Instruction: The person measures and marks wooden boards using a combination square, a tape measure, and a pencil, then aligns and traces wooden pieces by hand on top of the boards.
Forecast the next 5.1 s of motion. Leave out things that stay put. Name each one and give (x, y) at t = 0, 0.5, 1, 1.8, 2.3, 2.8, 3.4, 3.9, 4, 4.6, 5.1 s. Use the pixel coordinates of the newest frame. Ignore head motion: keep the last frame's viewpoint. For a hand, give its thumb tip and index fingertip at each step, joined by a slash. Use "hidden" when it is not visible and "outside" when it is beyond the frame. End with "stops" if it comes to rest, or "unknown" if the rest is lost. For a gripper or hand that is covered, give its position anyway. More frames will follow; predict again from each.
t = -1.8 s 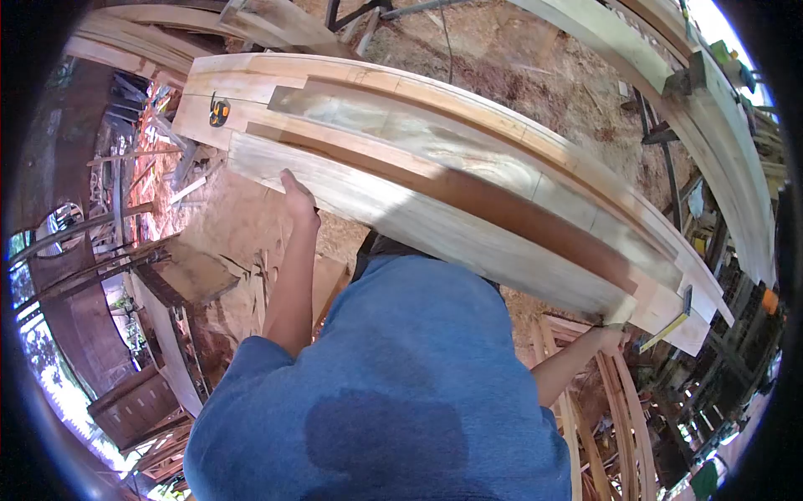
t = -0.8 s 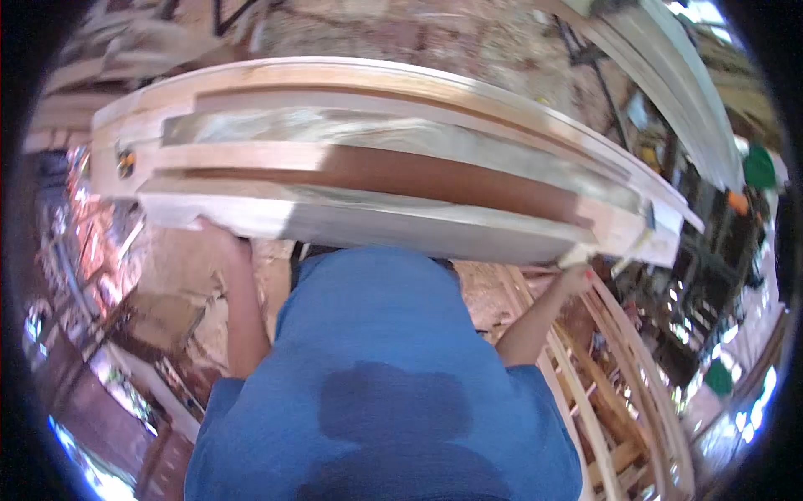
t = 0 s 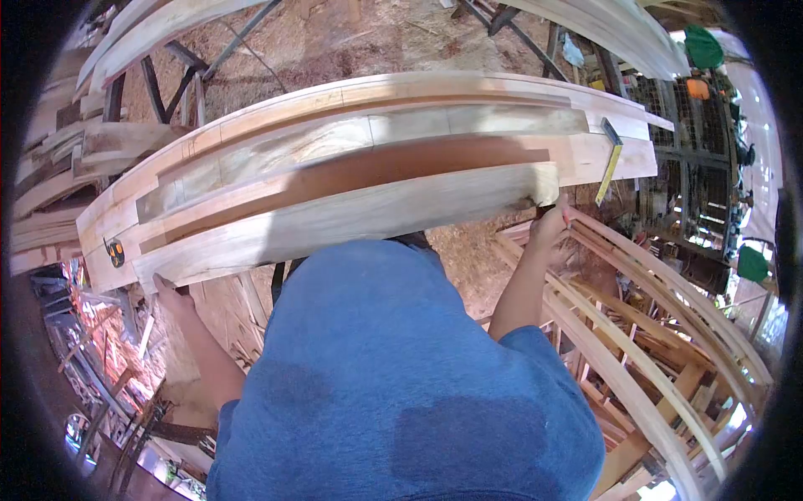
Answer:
pale wooden plank with dark streaks and a knot: (361, 213) (358, 181) (295, 182) (334, 167) (331, 170) (340, 170) (352, 168) (344, 169) (341, 168) (398, 158) (418, 153)
red carpenter pencil: (568, 224) (573, 173) hidden hidden (603, 146) (580, 147) (576, 155) (576, 156) (576, 154) (557, 172) (554, 171)
left hand: (155, 274)/(159, 268) (135, 231)/(144, 246) (124, 243)/(128, 241) (157, 242)/(157, 225) (158, 241)/(156, 232) (160, 235)/(162, 229) (158, 239)/(165, 230) (161, 241)/(171, 218) (162, 240)/(170, 222) (156, 232)/(163, 213) (169, 214)/(174, 202)
right hand: (564, 192)/(557, 192) (564, 156)/(567, 160) (560, 154)/(552, 153) (595, 143)/(602, 143) (590, 144)/(597, 138) (572, 141)/(564, 148) (574, 145)/(573, 152) (573, 145)/(574, 150) (573, 145)/(573, 149) (557, 157)/(564, 155) (556, 156)/(571, 155)

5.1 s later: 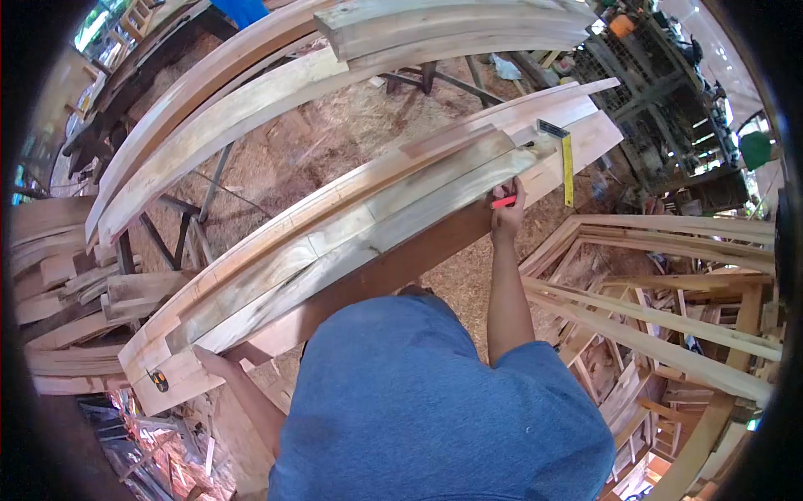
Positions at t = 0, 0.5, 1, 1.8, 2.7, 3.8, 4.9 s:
pale wooden plank with dark streaks and a knot: (366, 247) (340, 262) (335, 263) (345, 254) (387, 274) stops
red carpenter pencil: (504, 202) (506, 196) (502, 195) (495, 200) (522, 236) (507, 270) hidden
left hand: (194, 345)/(197, 335) (202, 343)/(195, 352) (382, 243)/(362, 217) (345, 212)/(329, 206) (409, 276)/(387, 261) (395, 281)/(386, 265) (413, 272)/(386, 256)
right hand: (497, 187)/(515, 176) (504, 192)/(512, 175) (504, 193)/(512, 174) (500, 195)/(511, 177) (522, 230)/(519, 204) (508, 273)/(502, 261) (526, 285)/(528, 285)

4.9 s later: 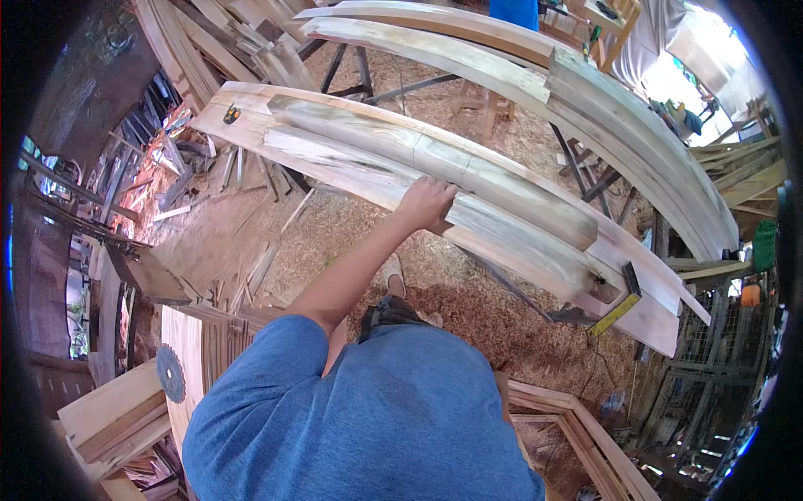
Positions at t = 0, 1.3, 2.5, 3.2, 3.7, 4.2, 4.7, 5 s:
pale wooden plank with dark streaks and a knot: (437, 208) (436, 177) (456, 196) (428, 204) (418, 201) (419, 220) (416, 207) (416, 203)
red carpenter pencil: hidden hidden hidden hidden (620, 275) (621, 276) (621, 292) (619, 287)
left hand: (449, 225)/(448, 193) (454, 202)/(461, 177) (462, 215)/(459, 184) (440, 225)/(446, 203) (433, 232)/(448, 204) (338, 134)/(328, 128) (293, 127)/(280, 136) (290, 131)/(278, 141)
right hand: (494, 369)/(494, 372) (485, 364)/(488, 365) (489, 368)/(485, 374) (620, 276)/(622, 276) (610, 269)/(619, 265) (610, 269)/(620, 272) (611, 282)/(615, 283) (612, 274)/(612, 291)

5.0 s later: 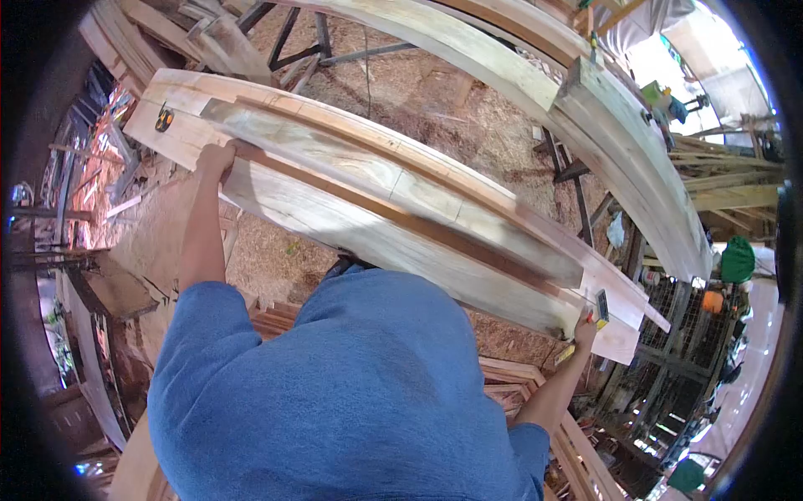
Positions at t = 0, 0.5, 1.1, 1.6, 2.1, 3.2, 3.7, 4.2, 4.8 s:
pale wooden plank with dark streaks and a knot: (391, 244) (400, 230) (442, 241) (438, 235) (379, 215) (371, 231) (366, 254) (359, 250) (420, 264)
grey-green wooden plank with pencil lines: (395, 183) (395, 183) (395, 183) (395, 183) (380, 171) (396, 199) (386, 215) (379, 206) (417, 232)
red carpenter pencil: (590, 317) (609, 343) (600, 332) (581, 293) (554, 244) (502, 299) (512, 299) (513, 299) (518, 291)
left hand: (232, 146)/(219, 157) (204, 139)/(207, 136) (203, 131)/(203, 135) (419, 246)/(447, 189) (419, 242)/(448, 188) (358, 238)/(406, 191) (368, 265)/(384, 204) (204, 185)/(203, 190) (204, 163)/(219, 163)
right hand: (585, 306)/(582, 317) (610, 312)/(601, 303) (604, 305)/(598, 296) (602, 304)/(600, 304) (551, 232)/(556, 234) (477, 304)/(512, 258) (491, 305)/(518, 261) (491, 304)/(517, 259) (496, 300)/(521, 258)

